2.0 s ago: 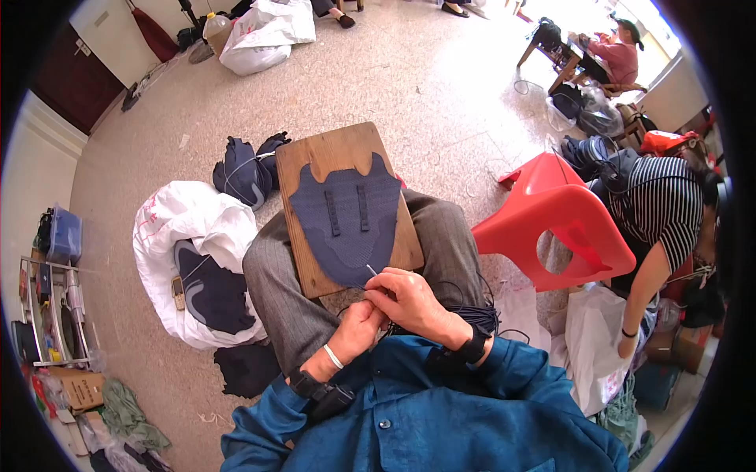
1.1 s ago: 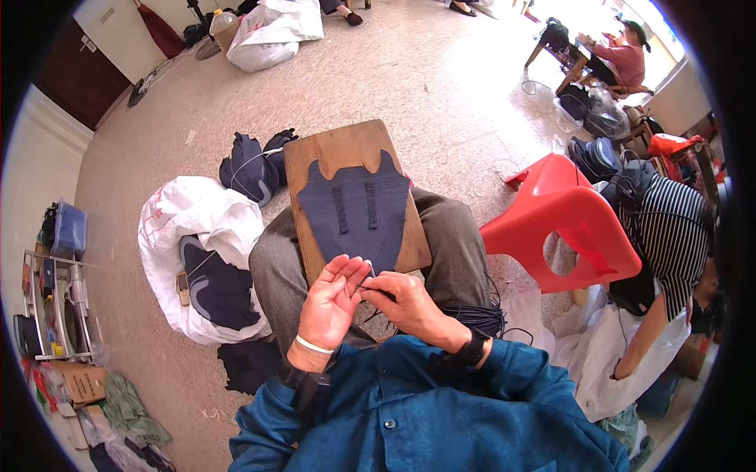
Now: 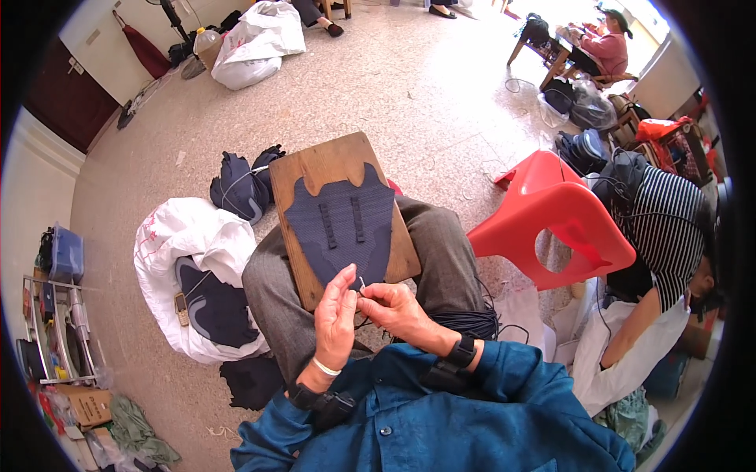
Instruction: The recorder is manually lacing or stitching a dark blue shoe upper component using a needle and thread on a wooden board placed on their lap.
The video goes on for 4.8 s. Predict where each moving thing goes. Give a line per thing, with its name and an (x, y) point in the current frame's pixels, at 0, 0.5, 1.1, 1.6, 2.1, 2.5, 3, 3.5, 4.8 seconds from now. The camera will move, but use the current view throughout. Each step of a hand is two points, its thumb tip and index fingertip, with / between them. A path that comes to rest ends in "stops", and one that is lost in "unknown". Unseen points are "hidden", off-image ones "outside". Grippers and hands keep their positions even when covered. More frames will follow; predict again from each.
dark shoelace with metal tips: (363, 323) (363, 331) (365, 335) (366, 337) (369, 340) (370, 341) (370, 340) (369, 339) (368, 328)
left hand: (356, 292)/(360, 274) (346, 298)/(347, 296) (331, 292)/(336, 291) (331, 291)/(338, 292) (334, 292)/(339, 294) (334, 293)/(341, 296) (336, 295)/(343, 297) (337, 297)/(339, 298) (343, 290)/(345, 291)

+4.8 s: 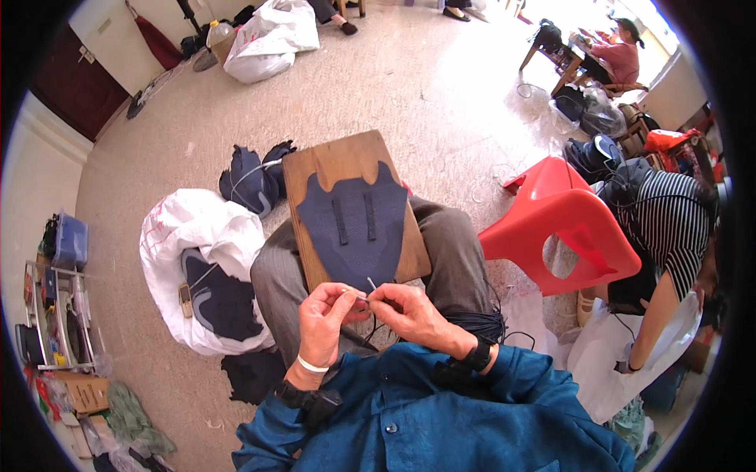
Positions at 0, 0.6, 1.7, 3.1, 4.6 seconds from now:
dark shoelace with metal tips: (372, 332) (373, 340) (355, 337) (374, 316) (353, 315)
left hand: (348, 294)/(350, 295) (343, 296)/(344, 296) (288, 296)/(297, 294) (324, 246)/(323, 246) (322, 253)/(319, 251)
right hand: (370, 308)/(369, 309) (368, 308)/(367, 317) (376, 298)/(368, 302) (422, 246)/(419, 247) (349, 245)/(349, 246)

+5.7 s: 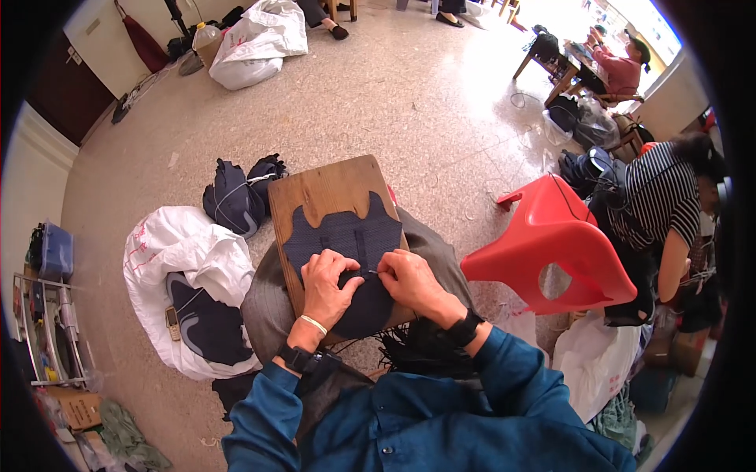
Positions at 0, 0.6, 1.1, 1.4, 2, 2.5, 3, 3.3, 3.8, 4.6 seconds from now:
dark shoelace with metal tips: (352, 340) (355, 341) (358, 342) (356, 343) (356, 346) (359, 344) (359, 345) (357, 346) (343, 353) (347, 355)
left hand: (360, 282)/(356, 270) (359, 279)/(357, 266) (359, 270)/(356, 268) (349, 269)/(347, 265) (354, 270)/(354, 267) (353, 267)/(352, 262) (358, 265)/(354, 262) (353, 265)/(350, 260) (294, 281)/(291, 279) (321, 283)/(323, 275)
right hand: (384, 271)/(385, 270) (379, 269)/(376, 267) (380, 272)/(380, 264) (376, 267)/(378, 263) (379, 279)/(372, 262) (388, 265)/(378, 263) (384, 263)/(378, 257) (384, 262)/(377, 256) (384, 265)/(379, 262) (357, 265)/(347, 257)

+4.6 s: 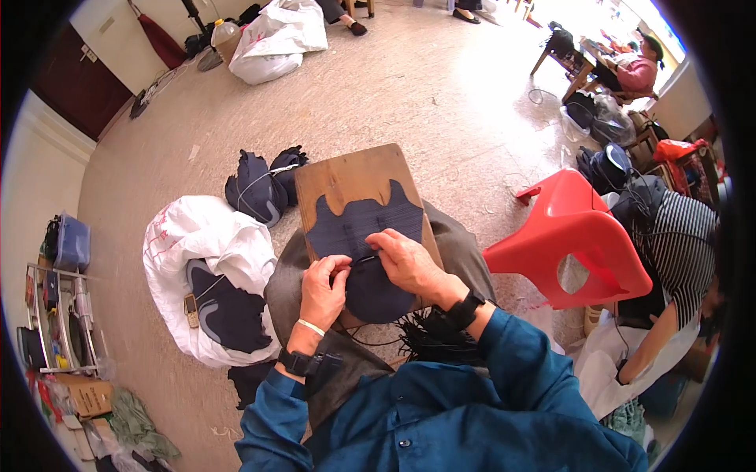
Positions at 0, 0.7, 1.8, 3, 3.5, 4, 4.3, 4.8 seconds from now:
dark shoelace with metal tips: (369, 340) (372, 342) (375, 341) (379, 335) (386, 275) (385, 263) (384, 258) (383, 257)
left hand: (346, 268)/(348, 259) (348, 271)/(346, 269) (353, 269)/(349, 265) (359, 270)/(354, 261) (354, 268)/(350, 261) (357, 285)/(354, 279) (358, 281)/(356, 275) (372, 250)/(370, 249)
right hand: (382, 250)/(372, 242) (378, 258)/(378, 253) (379, 265)/(382, 258) (381, 256)/(384, 251) (430, 259)/(426, 259) (398, 245)/(392, 241) (393, 237)/(390, 230) (384, 245)/(381, 243)

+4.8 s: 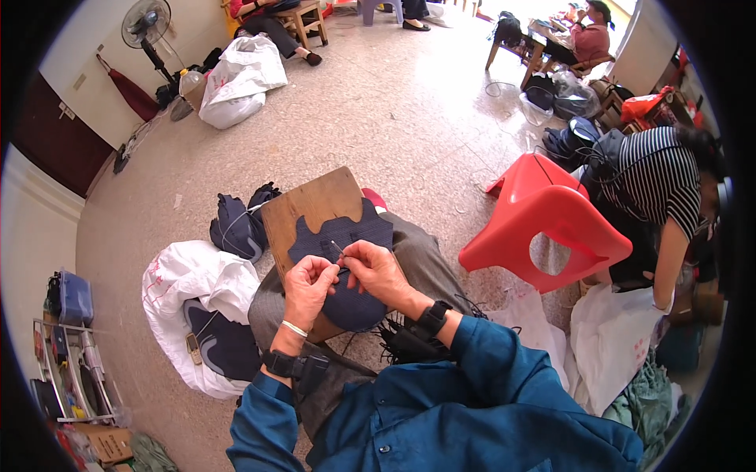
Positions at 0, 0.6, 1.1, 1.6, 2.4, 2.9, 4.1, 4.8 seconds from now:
dark shoelace with metal tips: (345, 270) (339, 278) (336, 274) (341, 270) (351, 273) (354, 273) (339, 250) (340, 233)
left hand: (333, 266)/(332, 266) (328, 266)/(327, 263) (326, 261)/(328, 253) (326, 279)/(323, 270) (336, 288)/(333, 288) (369, 311)/(371, 292) (363, 309)/(364, 288) (332, 228)/(334, 232)
right hand: (344, 260)/(342, 259) (335, 268)/(330, 268) (331, 262)/(325, 260) (347, 245)/(345, 245) (366, 240)/(364, 245) (354, 235)/(354, 239) (306, 179)/(306, 182) (352, 252)/(341, 239)

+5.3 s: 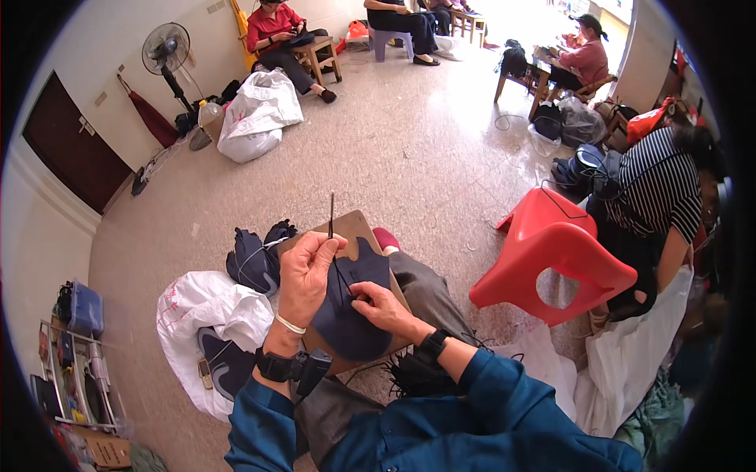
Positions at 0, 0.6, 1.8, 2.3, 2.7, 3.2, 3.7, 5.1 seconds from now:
dark shoelace with metal tips: (339, 277) (334, 274) (347, 272) (345, 283) (355, 286) (351, 283) (356, 286) (353, 274)
left hand: (335, 239)/(342, 243) (322, 237)/(321, 234) (345, 267)/(350, 260) (331, 264)/(334, 260) (324, 286)/(327, 286) (337, 294)/(336, 292) (346, 308)/(344, 297) (388, 343)/(387, 320)
right hand: (353, 303)/(349, 289) (348, 301)/(345, 290) (338, 247)/(325, 247) (356, 240)/(345, 239) (388, 252)/(379, 255) (355, 308)/(352, 301) (363, 312)/(361, 306) (364, 274)/(366, 271)

